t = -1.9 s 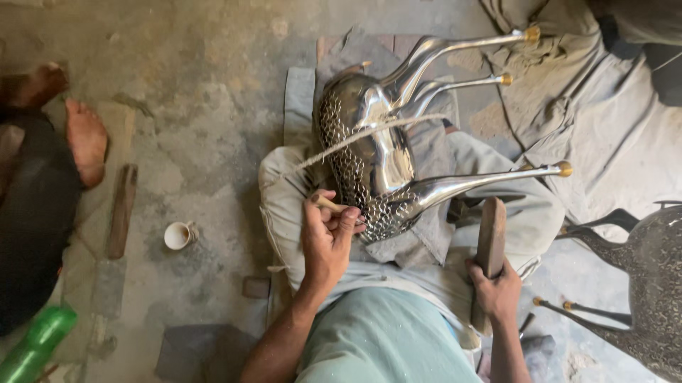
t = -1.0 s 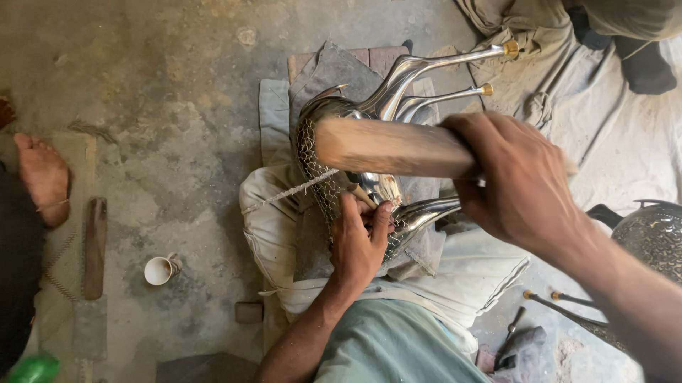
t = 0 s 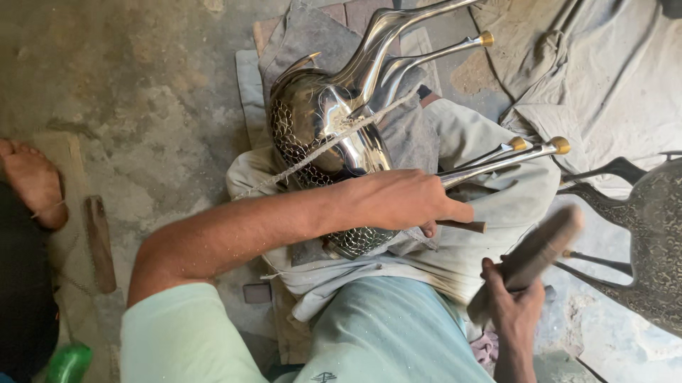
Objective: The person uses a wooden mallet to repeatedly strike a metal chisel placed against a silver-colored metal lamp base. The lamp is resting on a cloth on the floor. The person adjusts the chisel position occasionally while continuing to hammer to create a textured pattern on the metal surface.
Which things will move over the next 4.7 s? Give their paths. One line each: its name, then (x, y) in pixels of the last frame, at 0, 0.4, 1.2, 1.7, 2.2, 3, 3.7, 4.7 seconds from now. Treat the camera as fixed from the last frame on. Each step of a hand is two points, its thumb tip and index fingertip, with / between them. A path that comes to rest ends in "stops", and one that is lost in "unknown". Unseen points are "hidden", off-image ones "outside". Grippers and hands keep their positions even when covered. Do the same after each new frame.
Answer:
wooden mallet stick: (526, 264) (513, 267) (525, 292) (520, 271) (533, 294) (510, 154) (564, 214) (472, 237)
small wooden-handled chisel: (456, 223) (460, 241) (452, 250) (458, 223) (456, 239) (407, 179) (434, 199) (439, 212)
left hand: (432, 233)/(472, 217) (433, 234)/(457, 231) (425, 242)/(446, 238) (432, 233)/(476, 216) (435, 231)/(453, 233) (412, 202)/(408, 176) (420, 212)/(435, 193) (420, 201)/(464, 207)
right hand: (486, 265)/(501, 262) (483, 256)/(509, 266) (474, 264)/(483, 271) (476, 264)/(489, 267) (491, 266)/(510, 270) (513, 195)/(541, 170) (522, 231)/(557, 218) (460, 256)/(488, 231)

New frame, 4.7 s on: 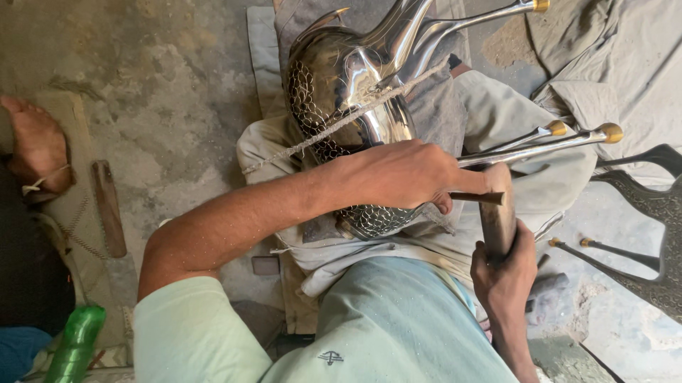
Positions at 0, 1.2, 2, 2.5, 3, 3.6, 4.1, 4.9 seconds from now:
wooden mallet stick: (498, 223) (546, 205) (529, 70) (544, 184) (534, 259) (588, 195) (565, 120) (470, 113)
small wooden-handled chisel: (471, 197) (462, 179) (404, 151) (448, 180) (463, 233) (448, 162) (415, 153) (370, 170)
left hand: (450, 183)/(500, 193) (435, 174)/(465, 171) (417, 175)/(404, 152) (437, 194)/(446, 170) (433, 213)/(464, 219) (435, 185)/(453, 156) (420, 180)/(415, 154) (393, 177)/(378, 178)
right hand: (483, 242)/(516, 218) (559, 232)/(579, 201) (555, 134)/(563, 76) (580, 212)/(586, 180) (517, 239)/(529, 232) (535, 217)/(574, 190) (559, 173)/(578, 136) (496, 113)/(474, 87)

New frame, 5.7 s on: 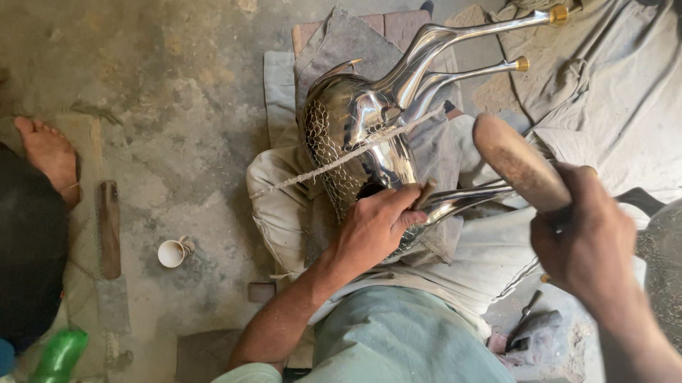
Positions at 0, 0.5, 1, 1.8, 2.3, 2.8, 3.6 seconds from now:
wooden mallet stick: (533, 176) (568, 245) (542, 258) (541, 264) (540, 260) stops
right hand: (541, 205)/(552, 163) (521, 254)/(550, 237) (518, 249)/(529, 244) (514, 255)/(525, 248) (511, 254)/(522, 247) (512, 254)/(517, 248) (511, 255)/(524, 247)

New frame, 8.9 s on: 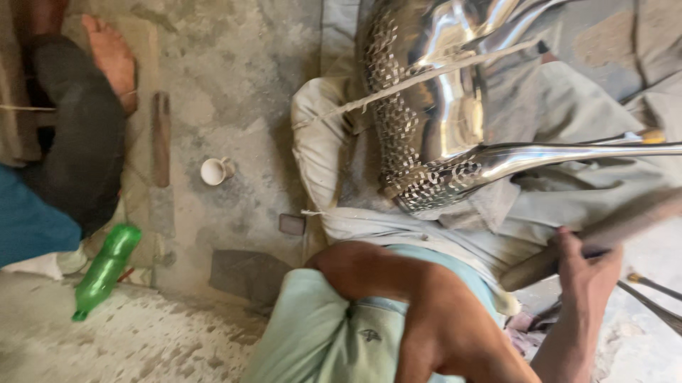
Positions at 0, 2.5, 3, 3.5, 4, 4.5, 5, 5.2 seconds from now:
wooden mallet stick: (597, 238) (505, 203) (505, 203) (505, 203) (505, 203) (505, 203) (501, 200) (509, 188)
small wooden-handled chisel: hidden (373, 272) (373, 270) (372, 273) (381, 273) (380, 268) (347, 174) (363, 170)
left hand: outside (372, 327)/(390, 323) (376, 329)/(392, 322) (373, 331)/(392, 325) (380, 335)/(402, 326) (391, 325)/(404, 313) (375, 187)/(354, 161) (386, 184)/(371, 159)
right hand: (558, 237)/(576, 226) outside outside outside outside outside (478, 213)/(521, 174) (480, 213)/(519, 171)

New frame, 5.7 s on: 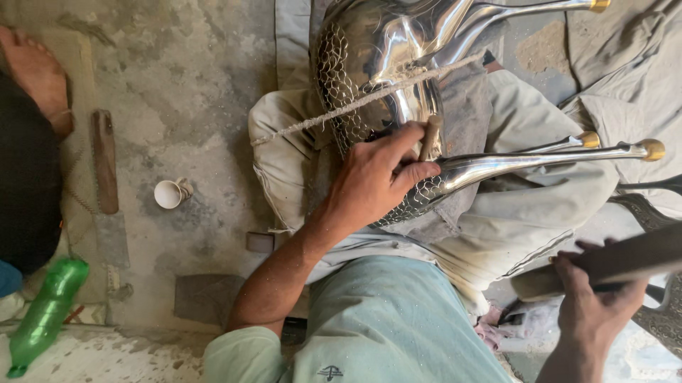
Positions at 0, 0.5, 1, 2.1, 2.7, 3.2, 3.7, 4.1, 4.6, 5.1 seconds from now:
wooden mallet stick: (613, 263) (563, 150) (431, 133) (571, 123) (523, 268) (539, 275) (570, 302) (581, 270) (598, 229) (625, 226)
small wooden-handled chisel: (429, 141) (454, 152) (391, 170) (430, 169) (474, 232) (472, 223) (475, 238) (437, 195) hidden hidden
left hand: (439, 171)/(428, 139) (448, 179)/(455, 142) (411, 178)/(398, 177) (439, 196)/(432, 165) (438, 211)/(465, 214) (445, 217)/(477, 218) (447, 217)/(473, 227) (435, 209)/(450, 187) (397, 203)/(380, 184) (424, 209)/(424, 184)
right hand: (571, 261)/(613, 243) (608, 197)/(623, 159) (529, 136)/(503, 94) (632, 196)/(613, 132) (503, 269)/(546, 265) (495, 274)/(523, 270) (504, 274)/(536, 271) (540, 267)/(567, 253) (564, 189)/(574, 179) (601, 222)/(600, 178)

